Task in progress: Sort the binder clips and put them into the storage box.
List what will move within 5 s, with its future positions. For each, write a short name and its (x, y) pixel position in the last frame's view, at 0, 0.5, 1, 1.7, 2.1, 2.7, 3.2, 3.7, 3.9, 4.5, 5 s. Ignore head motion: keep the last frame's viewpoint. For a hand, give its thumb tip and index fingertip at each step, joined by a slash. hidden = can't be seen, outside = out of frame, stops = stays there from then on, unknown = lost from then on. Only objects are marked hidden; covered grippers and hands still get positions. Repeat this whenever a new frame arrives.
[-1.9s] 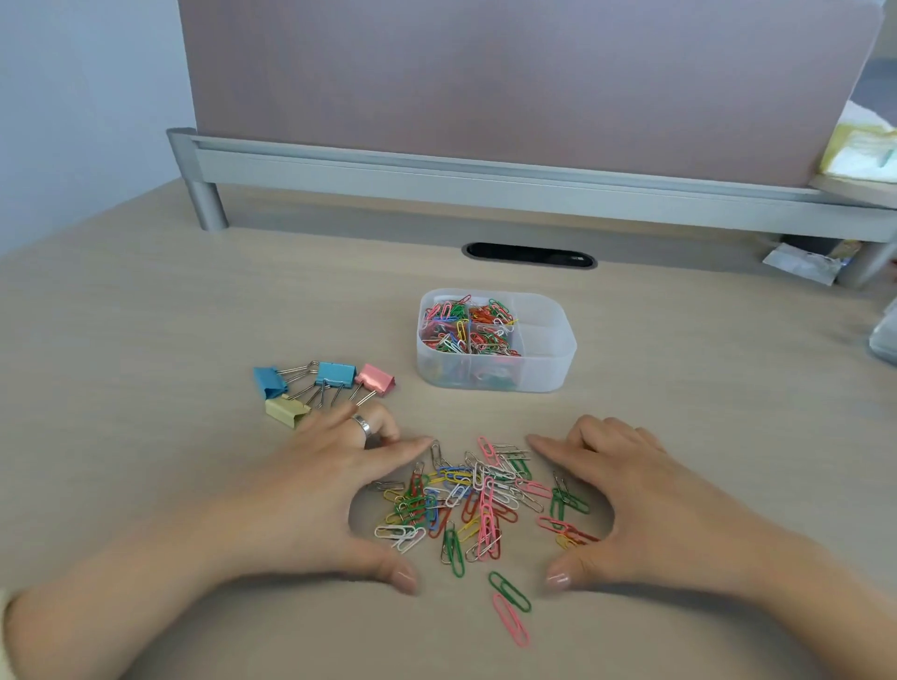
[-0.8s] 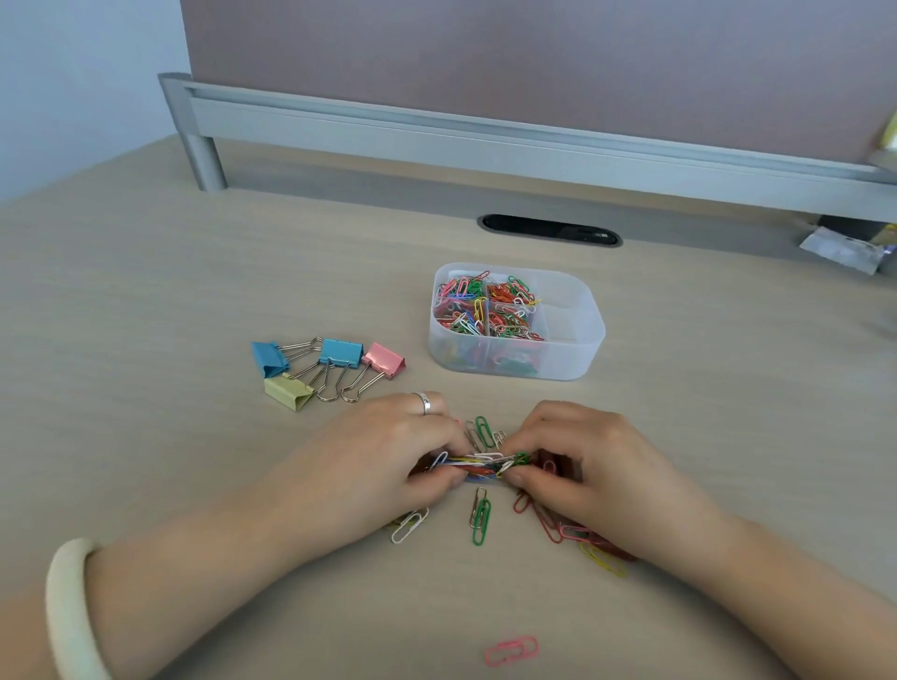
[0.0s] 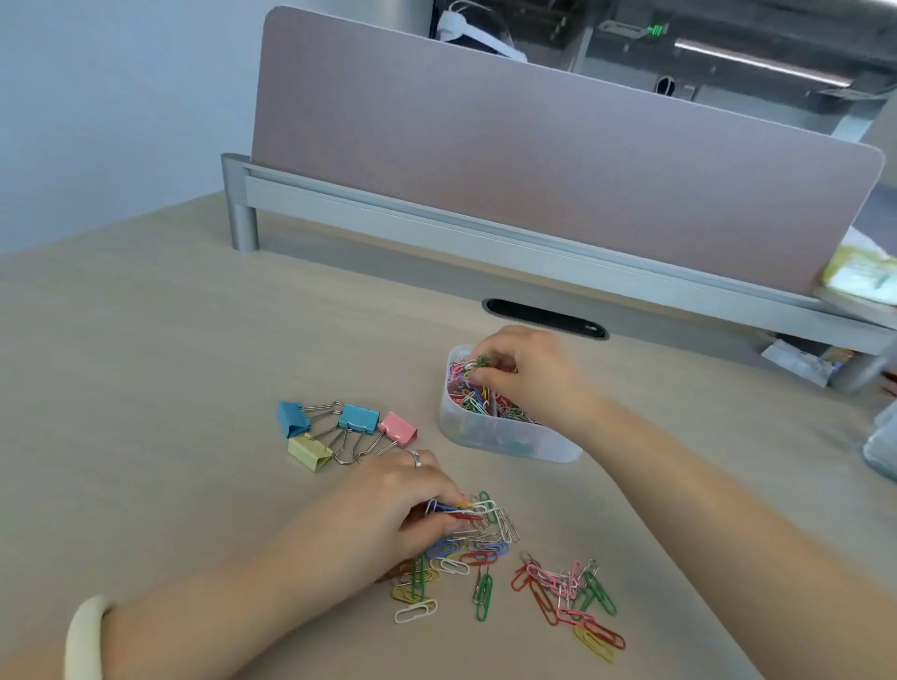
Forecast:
bunch of colorful paper clips: (462, 533) (461, 532) (458, 530) (479, 560) (479, 560) (479, 560) (482, 564) (499, 576) (487, 577) (482, 576) (475, 545)
left hand: (471, 524)/(473, 515) (466, 526)/(471, 519) (464, 518)/(466, 510) (483, 373)/(480, 367) (483, 378)/(481, 376) (470, 388)/(472, 391) (484, 514)/(494, 476) (488, 577)/(505, 518) (390, 656)/(448, 510) (453, 654)/(479, 489) (475, 555)/(469, 530)
right hand: (471, 375)/(470, 371) (486, 385)/(459, 372) (510, 398)/(478, 384) (545, 510)/(522, 508) (543, 512)/(522, 512) (542, 515)/(524, 514) (563, 507)/(531, 488) (549, 608)/(527, 563) (597, 659)/(554, 542) outside/(502, 511) (491, 556)/(474, 537)

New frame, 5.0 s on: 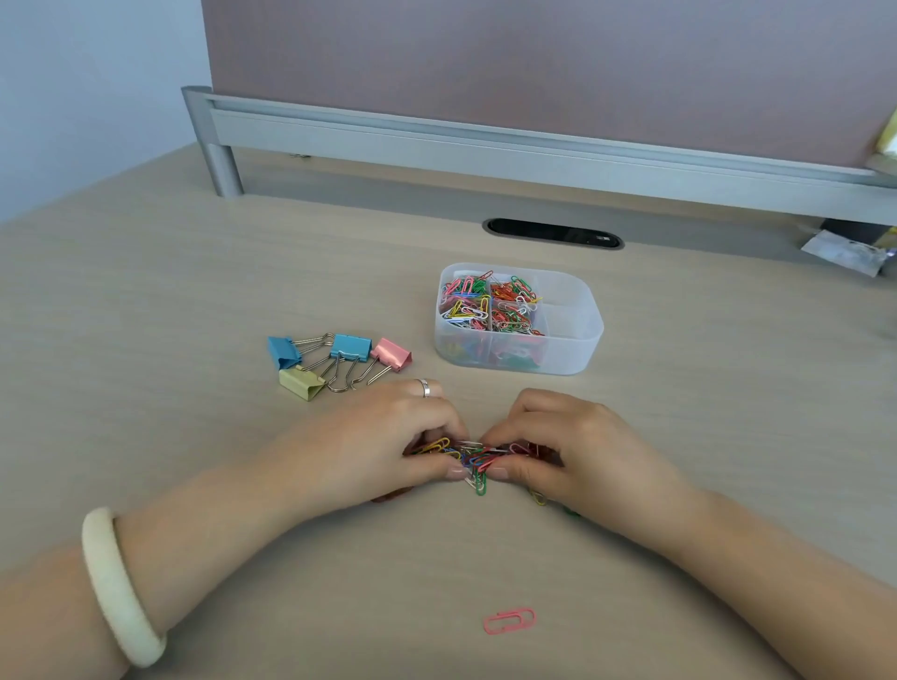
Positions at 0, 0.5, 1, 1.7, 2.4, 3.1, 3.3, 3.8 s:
bunch of colorful paper clips: (474, 457) (478, 450) (465, 449) (453, 447) (491, 476) stops
left hand: (471, 465)/(468, 443) (466, 446)/(458, 441) (461, 440)/(450, 441) (459, 440)/(454, 426) (480, 277)/(467, 277) (471, 247)/(482, 247) (387, 274)/(412, 277) (414, 303)/(434, 334)
right hand: (487, 464)/(472, 449) (503, 457)/(497, 450) (502, 293)/(508, 302) (511, 313)/(502, 307) (512, 425)/(499, 425) (517, 428)/(502, 423) (513, 422)/(502, 423) (516, 414)/(500, 423)

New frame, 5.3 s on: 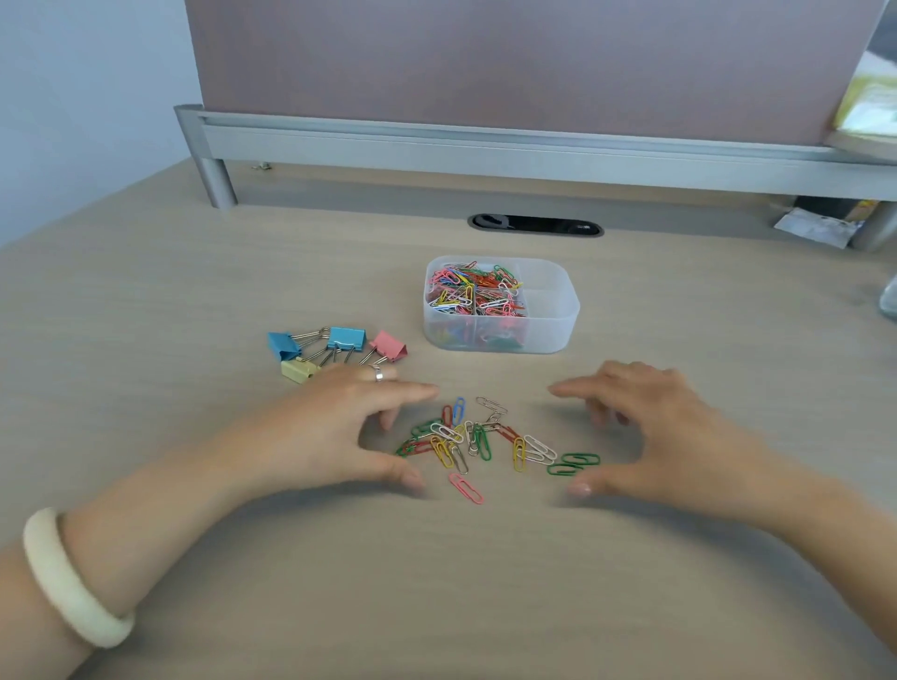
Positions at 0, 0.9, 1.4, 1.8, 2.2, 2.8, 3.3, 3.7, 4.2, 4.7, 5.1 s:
bunch of colorful paper clips: (484, 443) (480, 430) (480, 421) (484, 427) (482, 426) (473, 427) (477, 425) (510, 439) stops
left hand: (429, 480)/(453, 393) (472, 446)/(474, 403) (469, 421)/(468, 414) (466, 426)/(464, 423) (483, 504)/(465, 408) (469, 433)/(469, 413) (468, 434)/(463, 427) (468, 429)/(463, 430) (475, 431)/(464, 433) (462, 389)/(455, 393) (462, 287)/(461, 280)
right hand: (566, 494)/(539, 401) (484, 452)/(468, 403) (485, 429)/(482, 410) (492, 436)/(488, 406) (475, 461)/(452, 398) (480, 426)/(479, 416) (509, 423)/(504, 424) (521, 347)/(525, 344) (491, 296)/(486, 286) (527, 345)/(513, 342) (543, 477)/(510, 411)

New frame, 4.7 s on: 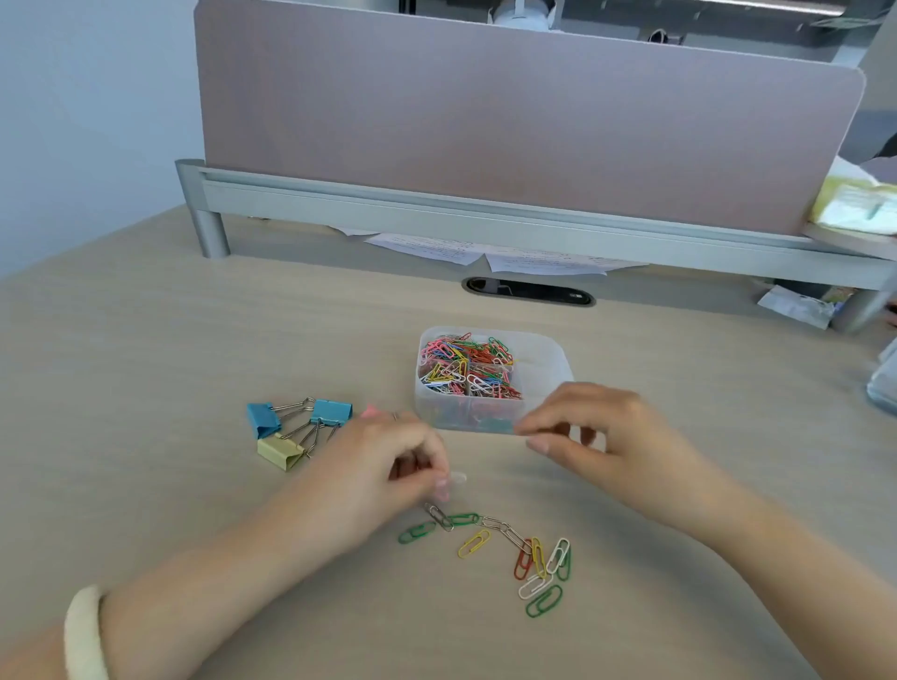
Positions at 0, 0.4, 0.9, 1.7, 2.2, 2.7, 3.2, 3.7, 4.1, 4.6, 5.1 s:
bunch of colorful paper clips: (505, 547) (508, 547) (502, 538) (488, 527) (526, 531) (531, 520) (489, 493) (488, 481) stops
left hand: (453, 483)/(446, 491) (456, 363)/(455, 356) (448, 366)/(458, 365) (495, 540)/(484, 506) (515, 524)/(509, 507) (509, 502)/(497, 487) (498, 475)/(492, 464) (486, 480)/(481, 492) (480, 486)/(471, 496) (483, 485)/(474, 495) (482, 482)/(479, 480)
right hand: (525, 440)/(509, 435) (540, 593)/(504, 509) (522, 554)/(506, 525) (518, 529)/(517, 525) (542, 522)/(549, 523) (554, 519)/(564, 527) (501, 332)/(512, 342) (492, 324)/(483, 328) (473, 340)/(432, 341) (523, 348)/(472, 335) (511, 350)/(473, 315)

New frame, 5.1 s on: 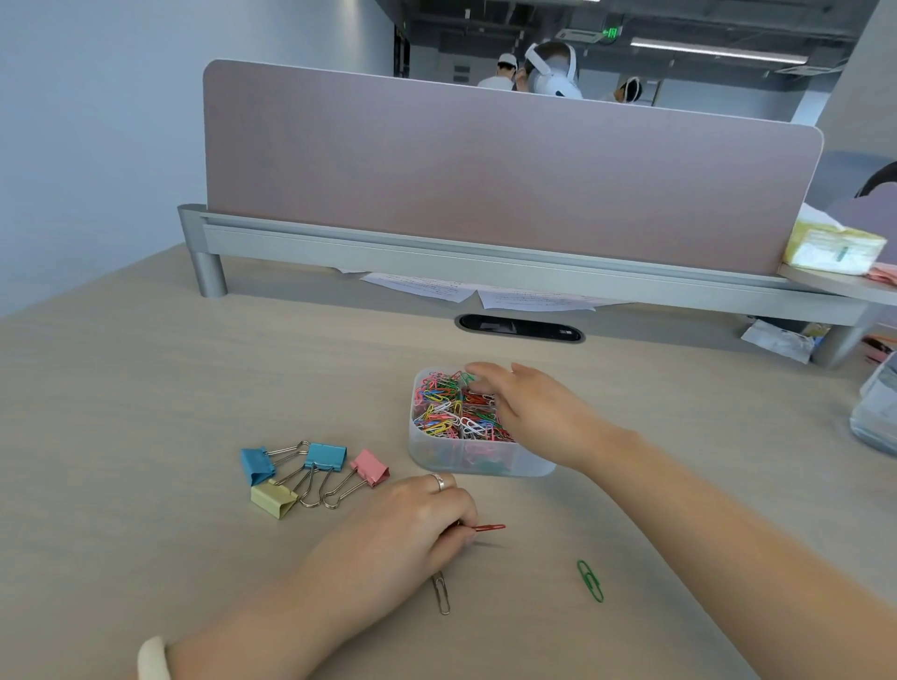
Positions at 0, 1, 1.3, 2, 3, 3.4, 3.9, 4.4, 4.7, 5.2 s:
bunch of colorful paper clips: (481, 527) (449, 414) hidden hidden hidden hidden hidden hidden hidden hidden
left hand: (476, 530)/(473, 526) (448, 423)/(450, 411) (455, 422)/(449, 415) (438, 446)/(448, 439) (421, 585)/(403, 574) (405, 560)/(387, 577) (403, 556)/(393, 570) (437, 472)/(435, 486) (492, 404)/(493, 408) (297, 473)/(304, 459)
right hand: (503, 392)/(465, 357) (560, 553)/(560, 548) (525, 570)/(522, 569) (451, 597)/(441, 577) (475, 614)/(486, 601) (486, 535)/(504, 533) (477, 415)/(467, 407) (512, 465)/(502, 474) (495, 508)/(485, 518) (458, 521)/(442, 500)

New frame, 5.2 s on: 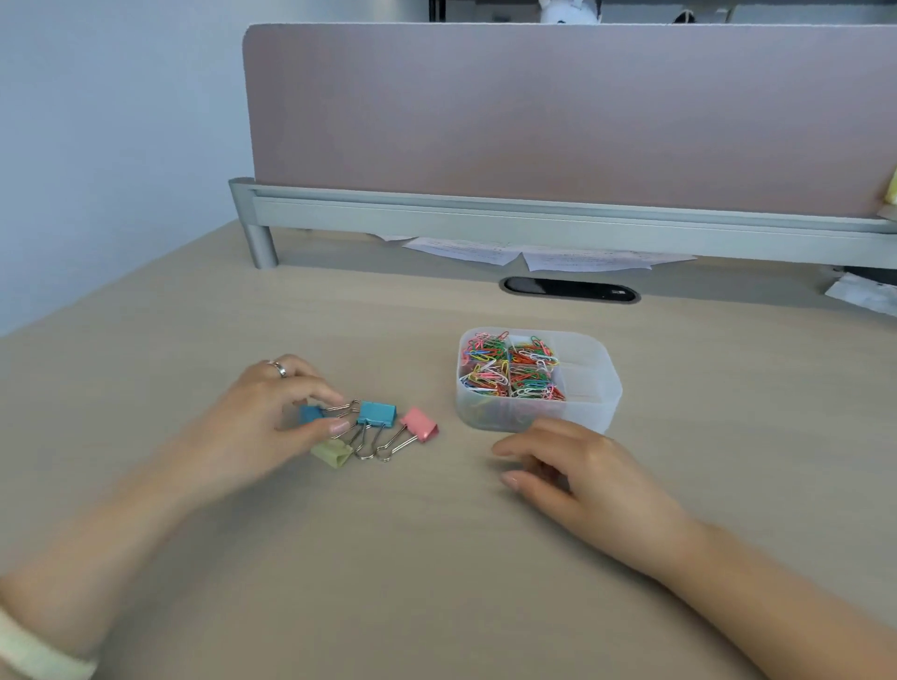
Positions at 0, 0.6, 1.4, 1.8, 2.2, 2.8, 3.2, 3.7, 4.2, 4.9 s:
pink binder clip: (418, 425) (428, 461) (479, 486) (519, 484) (597, 342) (569, 361) stops
yellow binder clip: (332, 451) (314, 462) (330, 409) (353, 440) (416, 454) (499, 379) (563, 339) (573, 372) stops
blue binder clip: (311, 415) (311, 415) (311, 415) (311, 415) (311, 415) (311, 415) (311, 415) (311, 415) (311, 415) (248, 387)
left hand: (350, 428)/(356, 415) (348, 466)/(332, 455) (341, 411)/(350, 386) (344, 423)/(373, 383) (430, 421)/(446, 397) (521, 342)/(515, 360) (566, 304)/(568, 297) (570, 330)/(574, 329) (396, 357)/(397, 334) (275, 378)/(275, 366)
right hand: (507, 475)/(490, 455) (410, 480)/(411, 447) (471, 479)/(493, 471) (539, 489)/(526, 488) (616, 311)/(605, 315) (564, 325)/(564, 325) (609, 313)/(584, 327) (605, 327)/(574, 346) (613, 282)/(596, 282) (347, 441)/(337, 404)

